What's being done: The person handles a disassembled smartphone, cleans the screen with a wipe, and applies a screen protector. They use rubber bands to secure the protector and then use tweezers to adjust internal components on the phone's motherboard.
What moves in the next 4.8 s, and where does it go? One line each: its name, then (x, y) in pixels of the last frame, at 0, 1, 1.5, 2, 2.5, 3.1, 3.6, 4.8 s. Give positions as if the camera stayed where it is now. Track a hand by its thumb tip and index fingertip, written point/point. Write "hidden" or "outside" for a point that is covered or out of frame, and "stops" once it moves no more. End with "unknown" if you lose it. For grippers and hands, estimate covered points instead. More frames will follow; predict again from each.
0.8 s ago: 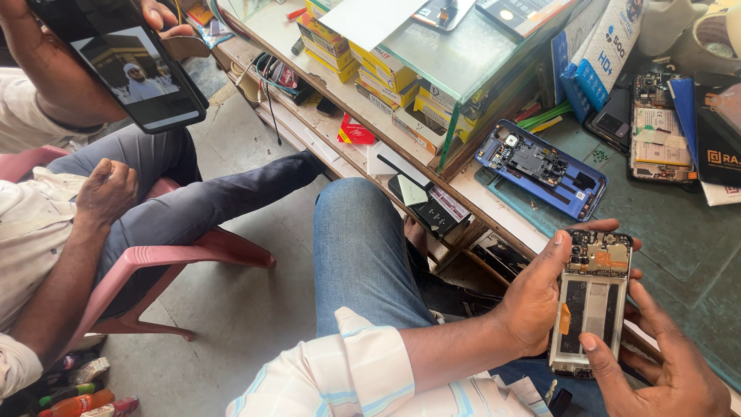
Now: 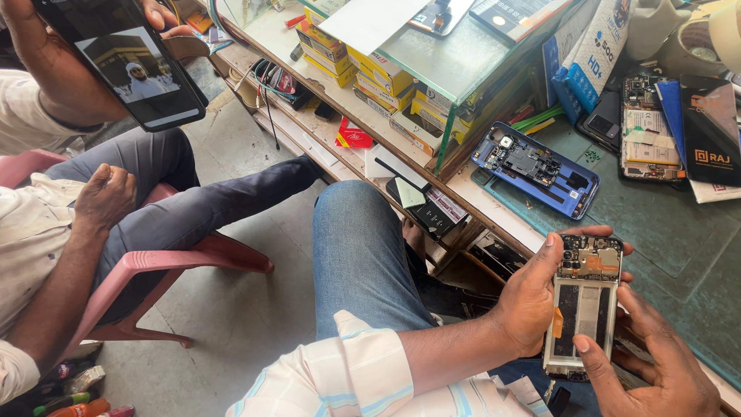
disassembled smartphone with exposed motherboard: (585, 307) (580, 315) (583, 322) (567, 339) (564, 356) (561, 369) (559, 370) (549, 388)
left hand: (549, 229)/(607, 231) (547, 231)/(604, 246) (548, 237)/(602, 254) (535, 257)/(601, 269) (539, 273)/(608, 294) (549, 288)/(612, 316) (547, 289)/(611, 316) (544, 313)/(590, 368)
right hand: (589, 335)/(627, 290) (594, 339)/(626, 297) (592, 342)/(628, 297) (615, 341)/(625, 321) (627, 333)/(626, 324) (629, 336)/(619, 333) (625, 341)/(616, 338) (601, 332)/(599, 329)

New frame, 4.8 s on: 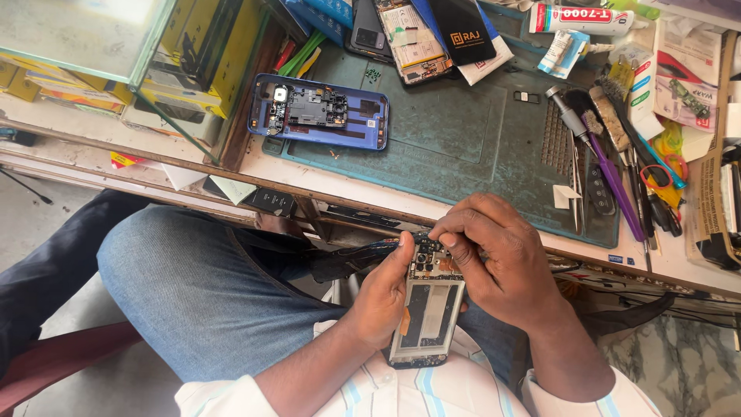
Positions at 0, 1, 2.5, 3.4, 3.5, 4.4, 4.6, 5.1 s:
silver metal tweezers: (577, 186) (577, 186) (536, 214) (532, 223) (533, 224) (534, 246) (532, 258) (535, 229)
left hand: (398, 235)/(453, 261) (395, 227)/(455, 217) (380, 216)/(447, 207) (363, 214)/(446, 211) (364, 214)/(447, 212) (385, 220)/(448, 212) (390, 222)/(450, 212) (391, 226)/(448, 215)
right hand: (442, 235)/(439, 233) (587, 173)/(603, 176) (490, 221)/(506, 207) (488, 230)/(503, 216) (489, 231)/(505, 217) (479, 237)/(505, 226) (476, 237)/(507, 231) (487, 224)/(512, 214)

